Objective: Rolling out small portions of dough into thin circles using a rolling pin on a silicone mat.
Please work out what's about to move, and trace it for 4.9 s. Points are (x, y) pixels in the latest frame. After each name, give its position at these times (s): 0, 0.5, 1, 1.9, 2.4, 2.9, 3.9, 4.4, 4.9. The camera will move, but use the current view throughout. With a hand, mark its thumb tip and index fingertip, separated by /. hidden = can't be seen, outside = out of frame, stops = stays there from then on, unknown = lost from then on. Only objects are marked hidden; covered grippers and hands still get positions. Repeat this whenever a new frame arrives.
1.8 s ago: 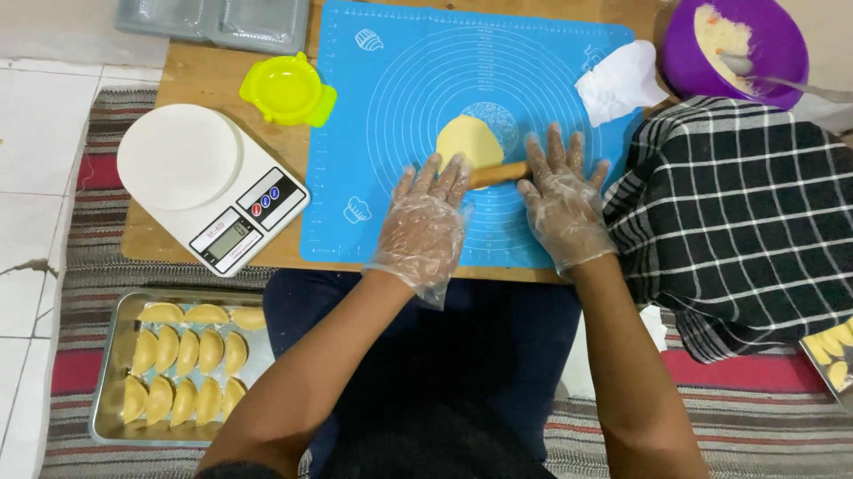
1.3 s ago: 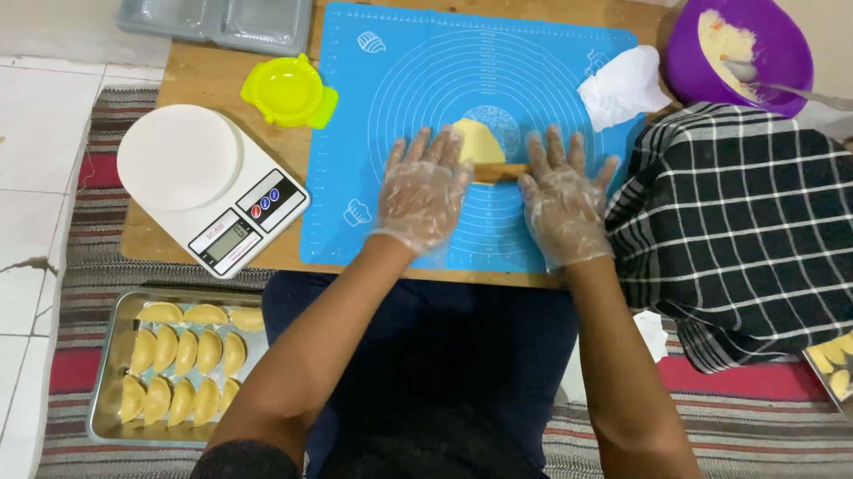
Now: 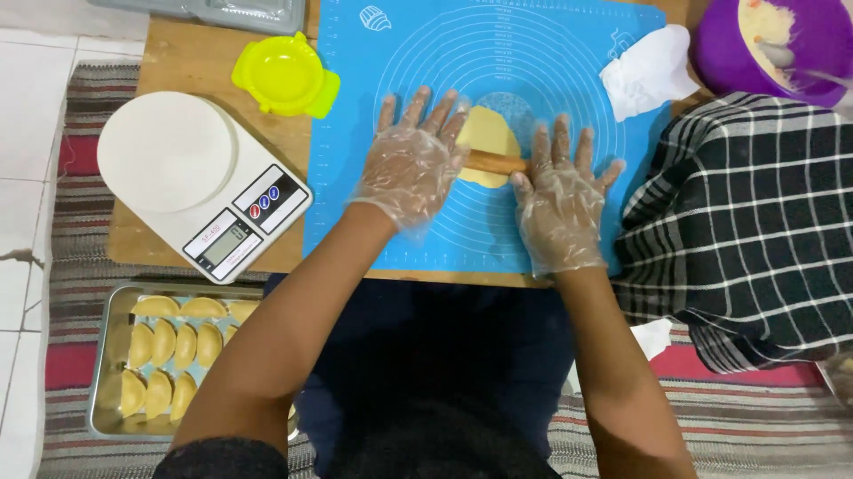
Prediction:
wooden rolling pin: (496, 164) (508, 182) (502, 192) (488, 112) (490, 127) (503, 156) (513, 186) (506, 161) (501, 139)
flat yellow dough piece: (485, 146) (485, 146) (485, 146) (485, 146) (485, 146) (485, 146) (485, 146) (485, 146) (490, 129)
left hand: (465, 149)/(467, 104) (452, 187)/(456, 146) (449, 210)/(453, 168) (455, 44)/(434, 8) (469, 86)/(452, 43) (481, 165)/(469, 117) (476, 229)/(481, 181) (477, 161)/(468, 130) (475, 109)/(463, 73)
right hand: (513, 172)/(541, 125) (510, 210)/(537, 160) (507, 232)/(534, 180) (537, 39)/(509, 29) (509, 88)/(519, 45) (524, 152)/(537, 106) (531, 215)/(550, 163) (535, 157)/(542, 120) (527, 118)/(528, 82)

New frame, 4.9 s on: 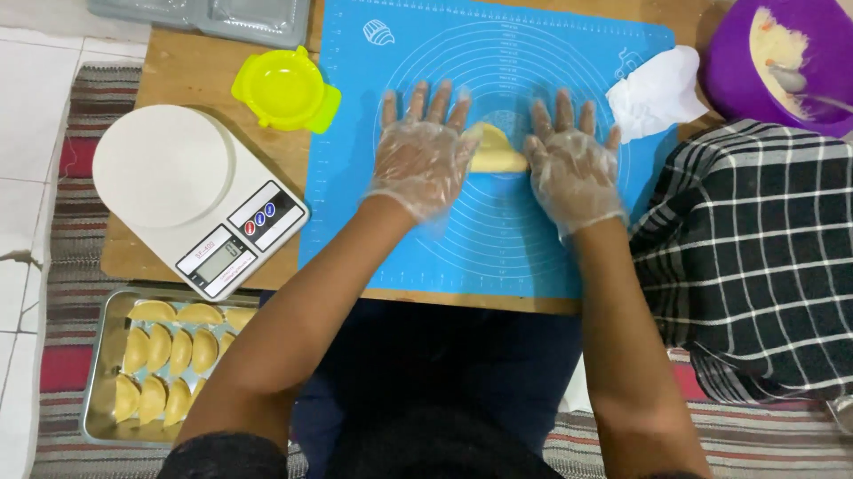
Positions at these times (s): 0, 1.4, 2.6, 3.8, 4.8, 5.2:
wooden rolling pin: (504, 161) (493, 137) (490, 173) (493, 158) (494, 211) (475, 213)
flat yellow dough piece: (493, 150) (483, 179) (480, 186) (485, 166) stops
left hand: (478, 132)/(467, 93) (463, 83)/(449, 40) (459, 157)/(455, 115) (451, 152)/(444, 129) (426, 233)/(427, 203) (427, 163)/(413, 144)
right hand: (531, 141)/(534, 103) (523, 88)/(543, 50) (516, 166)/(535, 121) (513, 157)/(529, 128) (506, 249)/(522, 212) (516, 246)/(517, 213)

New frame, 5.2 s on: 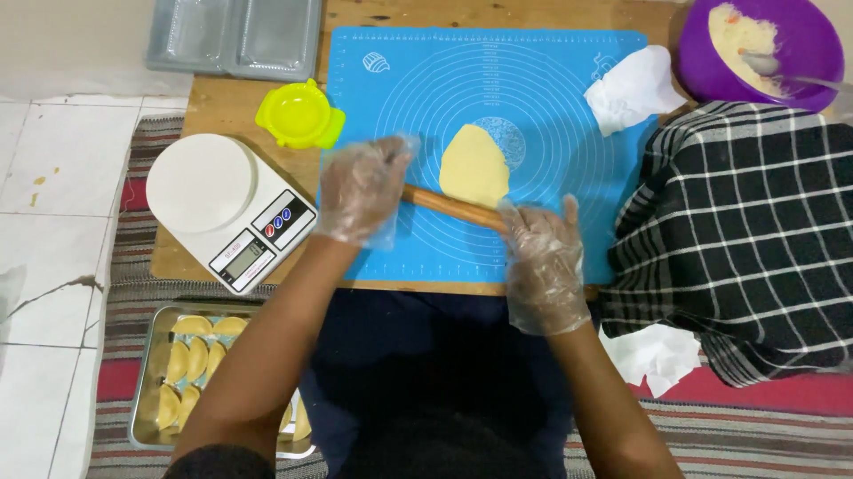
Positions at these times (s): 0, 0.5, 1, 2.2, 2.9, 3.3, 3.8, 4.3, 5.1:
wooden rolling pin: (467, 212) (590, 193) (605, 221) (544, 135) (538, 140) (552, 135) (501, 176) (493, 171) (491, 168)
left hand: (421, 171)/(408, 155) (444, 170)/(455, 152) (475, 140)/(483, 148) (447, 181)/(438, 160) (433, 155)/(432, 143) (494, 217)/(489, 182) (444, 146)/(438, 114) (440, 129)/(424, 102) (450, 136)/(440, 103)
right hand: (508, 240)/(504, 207) (577, 262)/(596, 235) (546, 228)/(552, 211) (507, 152)/(514, 149) (517, 160)/(543, 145) (541, 161)/(558, 136) (489, 179)/(492, 159) (524, 137)/(537, 111) (516, 128)/(524, 98)

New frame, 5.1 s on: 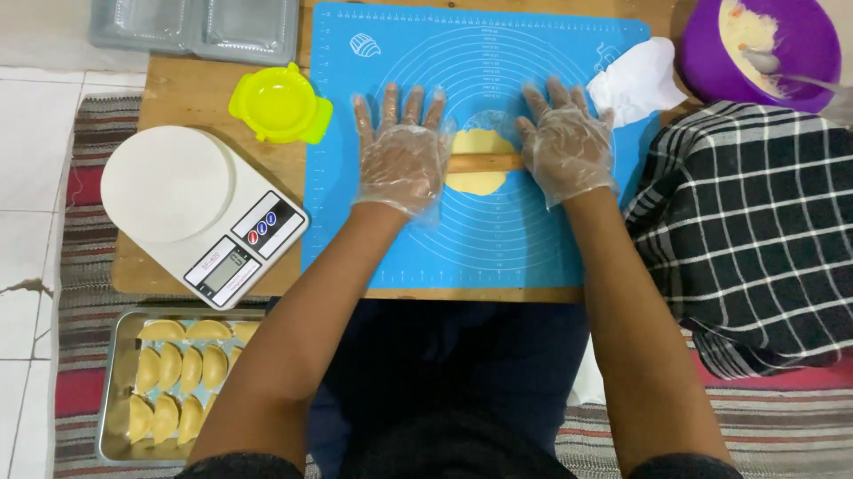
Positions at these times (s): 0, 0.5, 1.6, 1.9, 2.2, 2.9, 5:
wooden rolling pin: (493, 162) (493, 176) (487, 155) (485, 170) (485, 178) (491, 201) (500, 175)
left hand: (452, 129)/(439, 90) (459, 163)/(445, 122) (449, 98)/(447, 57) (440, 119)/(448, 78) (438, 134)/(443, 92) (438, 186)/(441, 139) (480, 208)/(468, 156)
right hand: (521, 120)/(528, 86) (526, 145)/(530, 119) (525, 112)/(552, 75) (527, 146)/(550, 115) (523, 165)/(547, 127) (514, 219)/(535, 171) (528, 145)/(527, 103)

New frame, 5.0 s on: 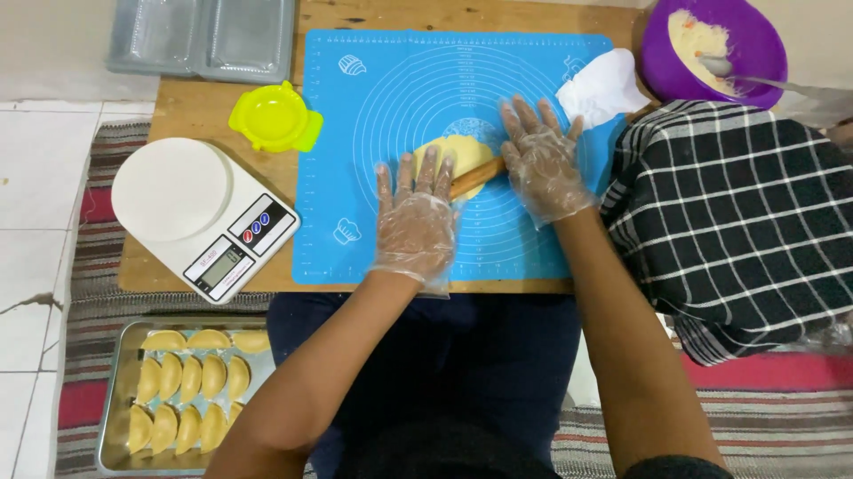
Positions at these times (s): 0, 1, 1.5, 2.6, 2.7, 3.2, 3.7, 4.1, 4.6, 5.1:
wooden rolling pin: (480, 176) (477, 181) (460, 167) (456, 141) (457, 145) (454, 168) (440, 145) (434, 136) (440, 154) (449, 183)
left hand: (460, 204)/(447, 157) (429, 200)/(419, 180) (417, 138)/(396, 111) (417, 85)/(397, 53) (417, 99)/(401, 60) (416, 151)/(400, 119) (397, 120)/(378, 95) (394, 106)/(375, 77) (406, 139)/(402, 99) (406, 199)/(420, 168)
right hand: (505, 148)/(504, 112) (525, 182)/(526, 159) (501, 140)/(513, 108) (484, 94)/(497, 52) (483, 105)/(497, 63) (485, 146)/(493, 112) (455, 91)/(466, 50) (447, 76)/(460, 36) (463, 131)/(474, 88) (467, 209)/(484, 165)

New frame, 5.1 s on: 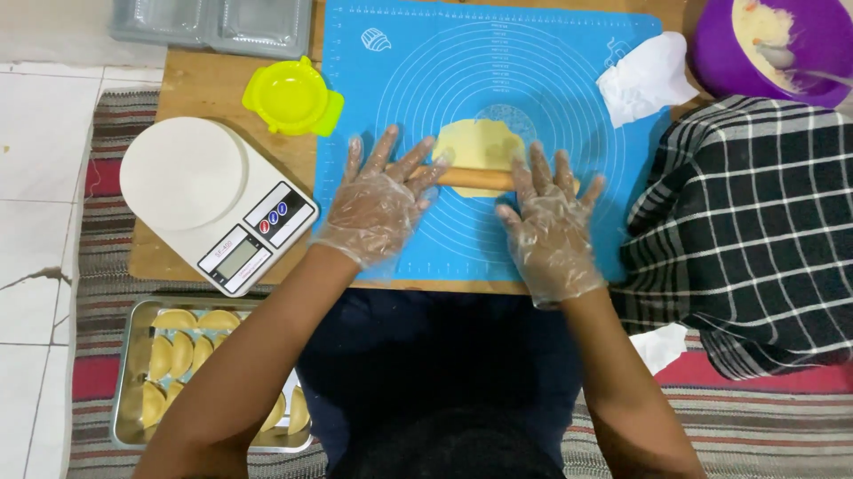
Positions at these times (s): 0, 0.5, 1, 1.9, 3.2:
wooden rolling pin: (477, 178) (484, 186) (492, 136) (505, 171) (498, 173)
left hand: (431, 194)/(446, 160) (445, 196)/(447, 161) (471, 101)/(468, 64) (486, 186)/(478, 140) (470, 142)/(454, 101)
right hand: (496, 208)/(516, 160) (509, 219)/(526, 171) (521, 101)/(533, 60) (533, 157)/(536, 115) (537, 147)/(555, 105)

